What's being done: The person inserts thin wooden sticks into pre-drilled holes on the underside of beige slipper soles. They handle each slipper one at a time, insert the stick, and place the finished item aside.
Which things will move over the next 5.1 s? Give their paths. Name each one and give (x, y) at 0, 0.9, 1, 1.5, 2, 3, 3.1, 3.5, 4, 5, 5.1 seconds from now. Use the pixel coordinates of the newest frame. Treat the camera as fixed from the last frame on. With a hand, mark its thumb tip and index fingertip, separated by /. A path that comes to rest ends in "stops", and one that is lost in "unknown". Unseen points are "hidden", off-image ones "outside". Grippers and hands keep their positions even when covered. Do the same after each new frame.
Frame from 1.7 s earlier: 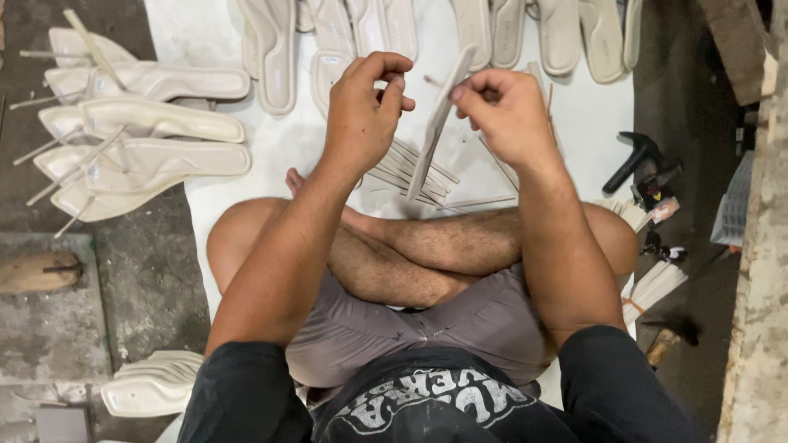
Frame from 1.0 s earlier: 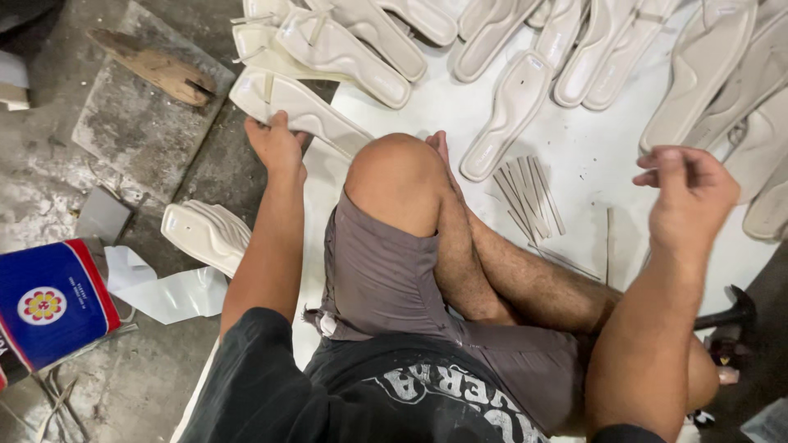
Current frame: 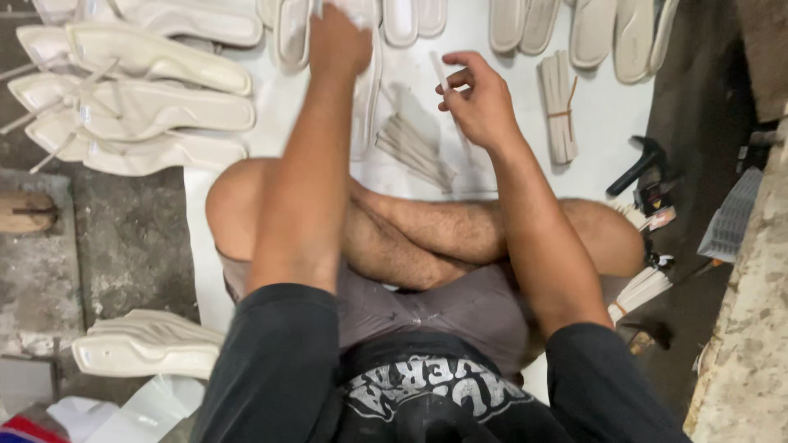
beige slipper sole: (364, 80) (414, 102) (416, 100) (434, 83) (441, 90) (440, 89) (436, 86) (438, 97) (177, 117) (159, 195) (159, 195)
stack of beige slipper soles: (148, 347) (148, 347) (148, 347) (148, 347) (148, 347) (148, 347) (148, 347) (148, 347) (148, 347) (169, 349) (164, 329)
thin beige stick: (443, 84) (443, 76) (438, 70) (439, 67) (483, 76) (464, 77) (462, 73) (462, 78) (352, 128) (119, 232) (119, 232)
left hand: (370, 28)/(339, 6) (423, 57)/(415, 58) (420, 57)/(411, 61) (424, 66)/outside (451, 72)/(452, 14) (437, 48)/(454, 26) (425, 45)/(448, 24) (433, 44)/(469, 29) (49, 139)/outside (154, 350)/(157, 353) (153, 331)/(168, 322)
right hand: (451, 93)/(446, 70) (440, 71)/(446, 57) (438, 73)/(445, 62) (457, 53)/(463, 45) (465, 55)/(473, 48) (463, 66)/(482, 41) (468, 64)/(474, 46) (466, 66)/(467, 63) (518, 44)/(501, 49) (434, 103)/(432, 103) (449, 97)/(446, 92)

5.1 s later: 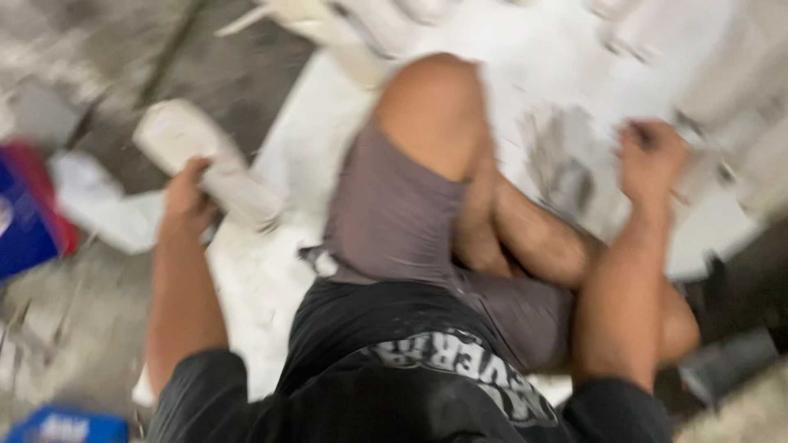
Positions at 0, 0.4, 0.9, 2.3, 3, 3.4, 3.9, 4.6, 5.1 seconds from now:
stack of beige slipper soles: (209, 166) (284, 126) (598, 4) hidden (671, 60) stops
beige slipper sole: hidden hidden hidden (699, 64) (688, 155) (702, 141) (655, 142) (650, 149) (712, 144)
thin beige stick: hidden hidden hidden (780, 135) outside (778, 135) (729, 147) (714, 146) (732, 147)
loose bunch of thin beige sticks: (548, 148) (560, 127) (576, 123) (582, 172) stops
left hand: (199, 161)/(210, 160) (295, 120)/(250, 112) (545, 23)/outside (703, 40)/outside (748, 101)/(720, 108) (741, 104)/(723, 99) (678, 110)/(661, 108) (685, 110)/(668, 110) (729, 128)/(723, 118)
right hand: (627, 132)/(627, 126) (568, 150)/(603, 134) (614, 167)/(625, 165) (772, 142)/(749, 133) outside (743, 158)/(773, 151) (724, 139)/(742, 126) (713, 141)/(719, 126) (720, 137)/(710, 122)

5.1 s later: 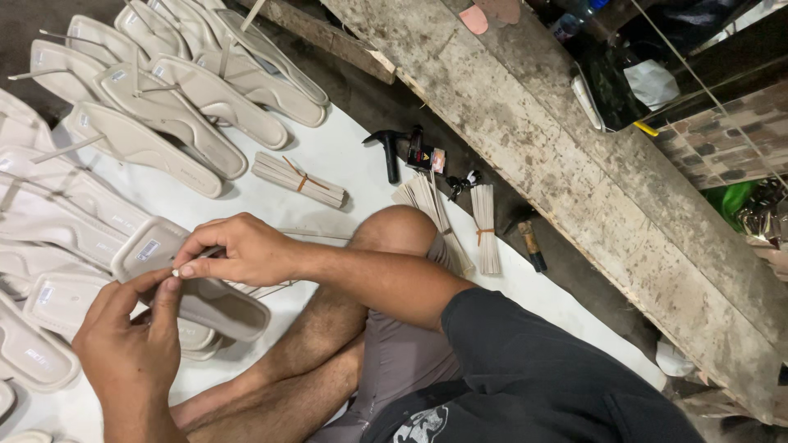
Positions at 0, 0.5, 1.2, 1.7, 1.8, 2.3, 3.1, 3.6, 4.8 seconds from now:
beige slipper sole: (191, 283) (181, 279) (195, 272) (190, 244) (194, 241) (183, 261) (196, 250) outside outside
beige slipper sole: hidden hidden (121, 290) (121, 290) (121, 290) (121, 290) (121, 290) (121, 290) (145, 301)
thin beige stick: (209, 255) (227, 231) (241, 213) (247, 208) (250, 210) (244, 220) (232, 218) hidden hidden
left hand: (173, 277)/(166, 276) (185, 259)/(172, 257) (197, 254)/(173, 237) (211, 255)/(186, 230) (221, 257)/(193, 234) (175, 249)/(171, 230) (196, 250)/(172, 220) outside (109, 252)/(66, 264)
right hand: (189, 273)/(182, 265) (204, 246)/(200, 235) (211, 226)/(212, 218) (216, 222)/(218, 203) (216, 223)/(229, 203) (211, 238)/(212, 218) (231, 216)/(228, 213) (264, 213)/(265, 213) (265, 225)/(258, 219)

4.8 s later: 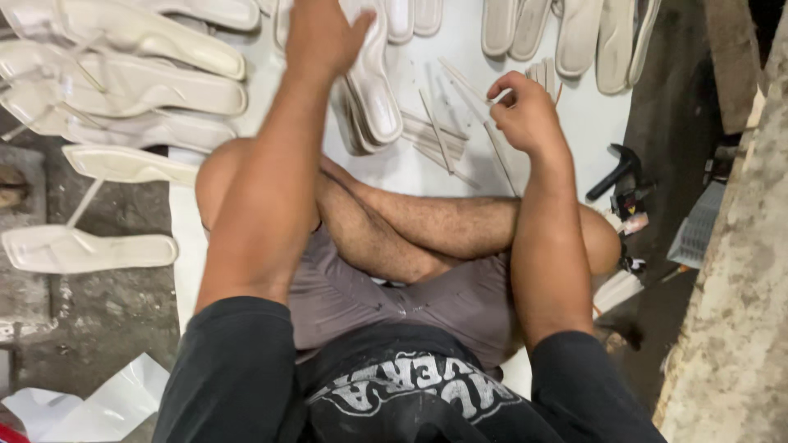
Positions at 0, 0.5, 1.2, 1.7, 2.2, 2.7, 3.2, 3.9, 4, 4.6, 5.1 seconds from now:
beige slipper sole: (369, 76) (368, 57) (488, 102) (488, 117) (482, 107) (477, 108) (489, 102) (499, 102) (495, 102) (493, 111) (506, 104)
thin beige stick: (468, 86) (487, 24) (494, 79) (498, 97) (536, 102) (531, 108) (538, 98) (538, 94) (536, 95) hidden hidden
left hand: (374, 9)/outside (357, 40)/outside (484, 74)/(481, 65) (477, 84)/(471, 85) (478, 90)/(481, 24) (477, 97)/(486, 62) (485, 98)/(491, 61) (491, 104)/(492, 54) (493, 99)/(493, 49) (492, 115)/(493, 66) (492, 117)/(506, 85)
right hand: (493, 105)/(491, 94) (526, 84)/(529, 60) (495, 87)/(504, 73) (482, 90)/(484, 79) (495, 80)/(497, 75) (488, 85)/(491, 79) (496, 71)/(514, 67) (506, 73)/(515, 68) (502, 77)/(511, 66) (502, 87)/(506, 84) (501, 103)/(495, 88)

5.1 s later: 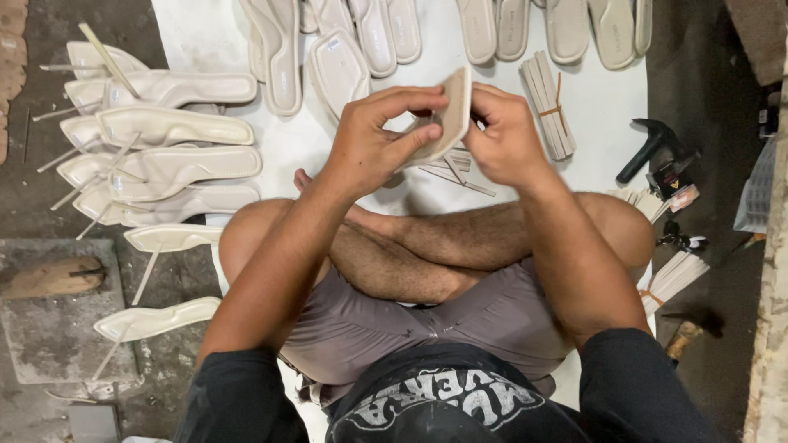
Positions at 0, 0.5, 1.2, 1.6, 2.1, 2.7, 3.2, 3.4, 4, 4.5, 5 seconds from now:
beige slipper sole: (443, 121) (433, 123) (443, 120) (439, 139) (437, 116) (441, 109) (427, 136) (425, 133) (457, 101) (454, 130) (453, 146)
thin beige stick: hidden (475, 125) (461, 115) (452, 109) (470, 111) (475, 106) (462, 113) (460, 112) hidden hidden hidden
left hand: (440, 133)/(446, 101) (432, 120)/(441, 88) (438, 131)/(444, 93) (417, 112)/(434, 87) (433, 127)/(435, 81) (434, 129)/(447, 78) (427, 110)/(428, 76) (429, 109)/(427, 69) (438, 146)/(456, 91) (439, 141)/(449, 105) (443, 151)/(455, 112)
right hand: (451, 117)/(442, 104) (452, 120)/(451, 112) (452, 114)/(451, 104) (450, 113)/(446, 94) (451, 101)/(458, 96) (449, 91)/(457, 89) (441, 98)/(447, 91) (442, 99)/(448, 92) (457, 99)/(454, 85) (463, 123)/(463, 106) (466, 130)/(507, 116)

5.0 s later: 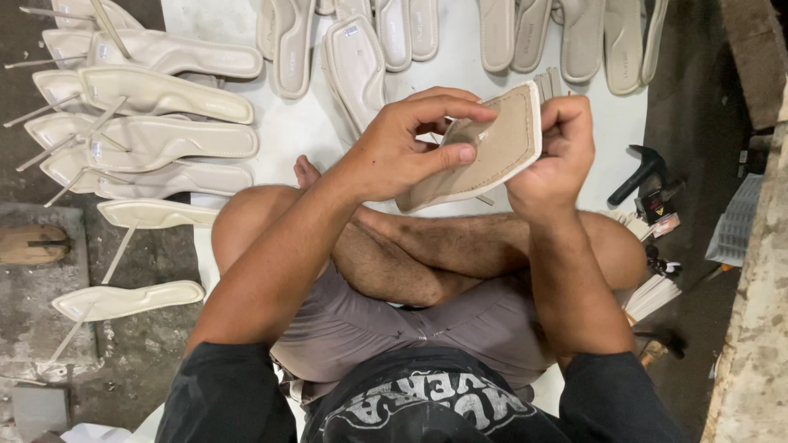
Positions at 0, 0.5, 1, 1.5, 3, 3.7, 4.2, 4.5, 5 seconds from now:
beige slipper sole: (480, 150) (482, 149) (473, 168) (487, 118) (661, 433) outside (491, 124) (481, 120) (492, 97)
thin beige stick: hidden hidden (474, 149) hidden (539, 237) (623, 256) (525, 126) (522, 124) (522, 106)
left hand: (472, 154)/(490, 116) (471, 155)/(483, 111) (471, 153)/(480, 120) (474, 125)/(490, 102) (506, 316)/(521, 248) (513, 369)/(494, 345) (477, 119)/(479, 94) (467, 105)/(483, 91) (478, 121)/(462, 54)
right hand: (494, 136)/(538, 127) (504, 128)/(533, 121) (489, 150)/(491, 133) (494, 123)/(494, 117) (661, 401)/(628, 389) (607, 380)/(632, 381) (500, 126)/(500, 111) (498, 117)/(506, 102) (503, 98)/(505, 91)

